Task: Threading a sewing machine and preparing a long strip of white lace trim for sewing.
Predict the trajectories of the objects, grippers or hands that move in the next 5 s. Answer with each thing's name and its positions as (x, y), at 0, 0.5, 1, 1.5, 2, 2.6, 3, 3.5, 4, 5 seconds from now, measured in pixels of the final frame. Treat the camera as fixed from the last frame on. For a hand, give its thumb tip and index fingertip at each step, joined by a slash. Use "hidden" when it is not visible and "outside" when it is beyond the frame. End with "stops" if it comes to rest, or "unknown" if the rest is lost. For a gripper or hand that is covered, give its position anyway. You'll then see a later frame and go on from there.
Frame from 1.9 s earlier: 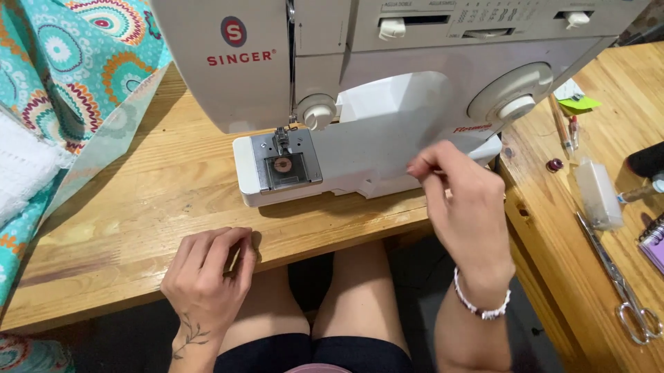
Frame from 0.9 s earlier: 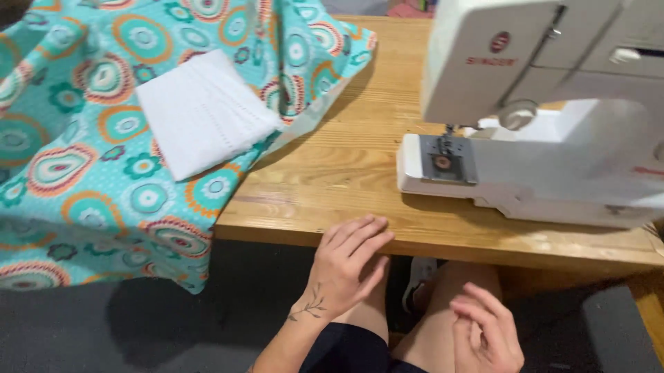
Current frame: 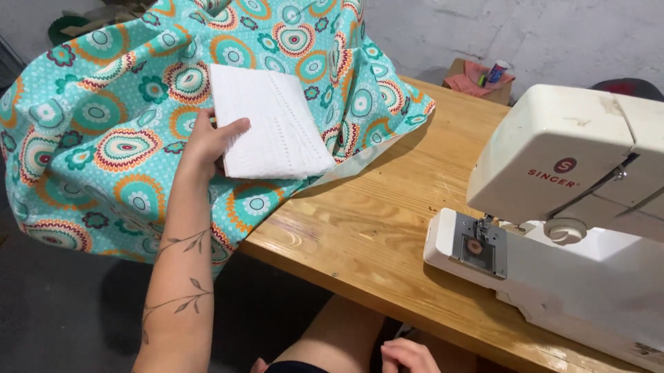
card wound with white lace trim: (268, 122) (299, 162) (369, 245) (418, 372) (409, 346) (438, 317) (424, 357) (543, 356) (463, 354) (516, 322)
left hand: (246, 120)/(226, 112) (254, 217)/(235, 177) (327, 325)/(325, 277) outside/(398, 354) (387, 370)/(404, 344) outside/(429, 333) (400, 369)/(424, 324) outside/(429, 343) outside outside/(497, 326)
right hand: (385, 351)/(379, 347) (376, 368)/(379, 358) outside outside outside outside outside outside outside outside

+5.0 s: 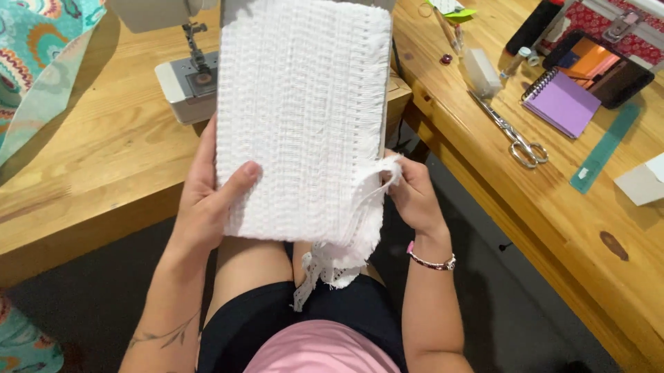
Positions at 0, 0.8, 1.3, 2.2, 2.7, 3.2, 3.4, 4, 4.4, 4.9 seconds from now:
card wound with white lace trim: (301, 119) (349, 76) (324, 113) (350, 108) (260, 127) (276, 186) (228, 173) (259, 124) (384, 173) (579, 198)
long strip of white fringed lace: (348, 249) (335, 256) (232, 255) (302, 279) (286, 281) (305, 292) (353, 197) (289, 284) (289, 284) (395, 258)
left hand: (253, 165)/(231, 106) (231, 187)/(262, 146) (207, 299)/(236, 297) (282, 208)/(247, 154) (214, 188)/(204, 183) (211, 238)/(208, 230) (181, 236)/(169, 239) (217, 199)/(211, 198) (323, 203)/(312, 200) (400, 242)/(405, 252)
right hand: (387, 166)/(385, 168) (405, 149)/(395, 159) (379, 154)/(380, 164) (417, 156)/(419, 146) (344, 219)/(349, 146) (386, 165)/(385, 149) (422, 171)/(428, 168) (369, 207)/(363, 200) (409, 226)/(426, 185) (593, 251)/(634, 240)

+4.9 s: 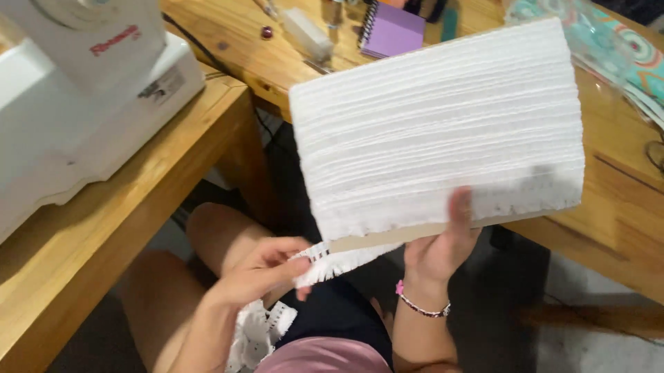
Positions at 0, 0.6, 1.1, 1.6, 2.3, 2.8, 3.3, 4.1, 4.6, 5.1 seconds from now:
card wound with white lace trim: (438, 135) (528, 188) (458, 125) stops
long strip of white fringed lace: (316, 265) (336, 256) (323, 236) (263, 260) (230, 266) (186, 251) (187, 238) (231, 267) (187, 245) (197, 243)
left hand: (306, 266)/(317, 269) (292, 259)/(290, 274) (272, 263)/(288, 252) (239, 261)/(242, 272) (182, 273)/(192, 284) (149, 255)/(167, 275) (185, 263)/(147, 223) (140, 320)/(154, 283) (130, 273)/(131, 228) (52, 293)/outside
right hand: (464, 195)/(490, 161) (526, 207)/(535, 196) (471, 180)/(447, 225) (268, 227)/(268, 231) (222, 245)/(227, 250) (203, 219)/(189, 179) (201, 198)/(179, 198) (281, 175)/(269, 165) (219, 221)/(191, 216) (316, 136)/(303, 121)

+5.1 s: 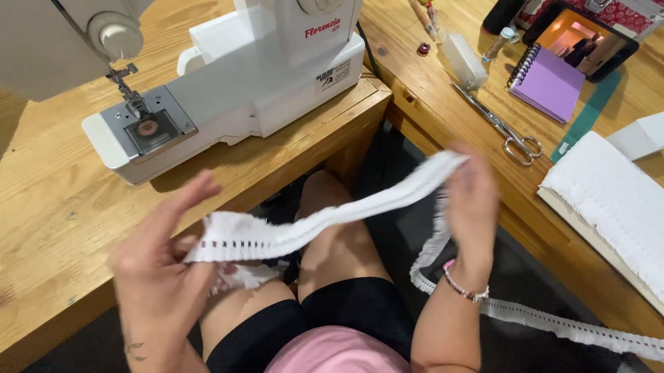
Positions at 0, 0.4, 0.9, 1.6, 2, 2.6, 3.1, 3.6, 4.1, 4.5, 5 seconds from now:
long strip of white fringed lace: (316, 223) (303, 229) (310, 187) (307, 191) (298, 226) (224, 226) (218, 219) (215, 297) (202, 292) (248, 264) (305, 252)
left hand: (228, 225)/(207, 175) (285, 230)/(311, 178) (231, 194)/(249, 156) (242, 220)/(249, 181) (229, 222)/(246, 189) (237, 319)/(245, 313) (228, 242)/(193, 189) unknown
right hand: (457, 167)/(447, 148) (314, 231)/(299, 205) (399, 169)/(393, 139) (376, 179)/(356, 161) (350, 162)/(319, 151) (149, 230)/(113, 187) (255, 249)/(244, 201) (332, 265)/(336, 264) (299, 214)/(306, 225) (292, 239)/(291, 245) (344, 234)/(343, 238)

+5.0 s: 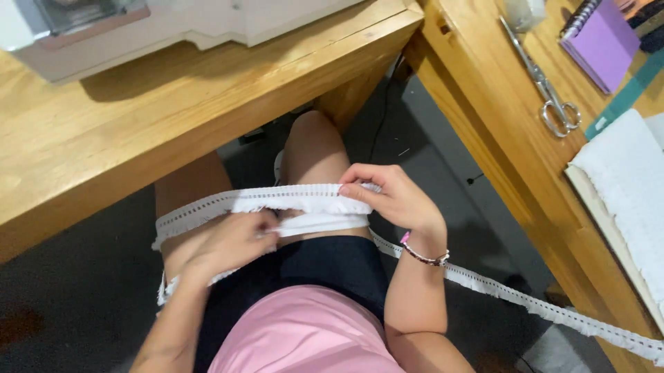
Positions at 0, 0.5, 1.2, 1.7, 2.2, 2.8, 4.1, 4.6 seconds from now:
long strip of white fringed lace: (290, 200) (274, 219) (290, 211) (290, 227) (291, 221) (289, 243) (285, 195) (283, 195)
left hand: (283, 235)/(279, 229) (273, 223)/(264, 169) (292, 197)/(294, 197) (291, 203)/(290, 215) (259, 212)/(272, 201) (243, 225)/(269, 221) (270, 195)/(269, 183) (261, 198)/(269, 186)
right hand: (341, 187)/(338, 191) (288, 213)/(283, 212) (308, 195)/(321, 177) (338, 200)/(324, 191) (335, 238)/(331, 243) (344, 279)/(330, 281) (292, 196)/(301, 177) (288, 194)/(297, 177)

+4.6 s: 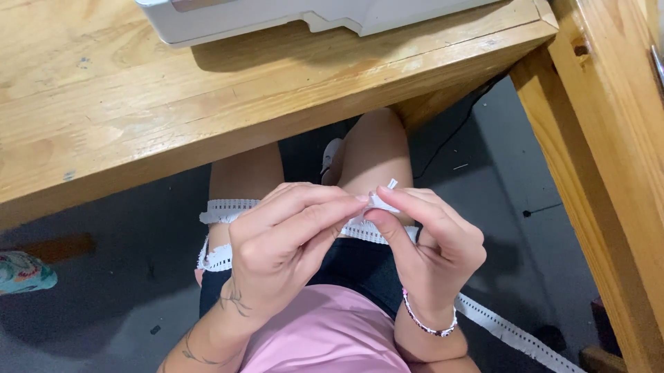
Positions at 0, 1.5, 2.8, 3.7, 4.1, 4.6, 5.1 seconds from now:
long strip of white fringed lace: (368, 212) (362, 214) (361, 210) (362, 210) (361, 212) (359, 213) (353, 217)
left hand: (350, 213)/(361, 203) (358, 202)/(356, 183) (351, 196)/(337, 190) (355, 196)/(367, 192) (359, 199)/(359, 201) (355, 194)/(351, 170) (352, 194)/(341, 168)
right hand: (368, 209)/(384, 194) (374, 197)/(382, 187) (383, 196)/(381, 176) (373, 192)/(384, 187) (372, 192)/(386, 185) (370, 191)/(382, 182) (362, 191)/(357, 185)

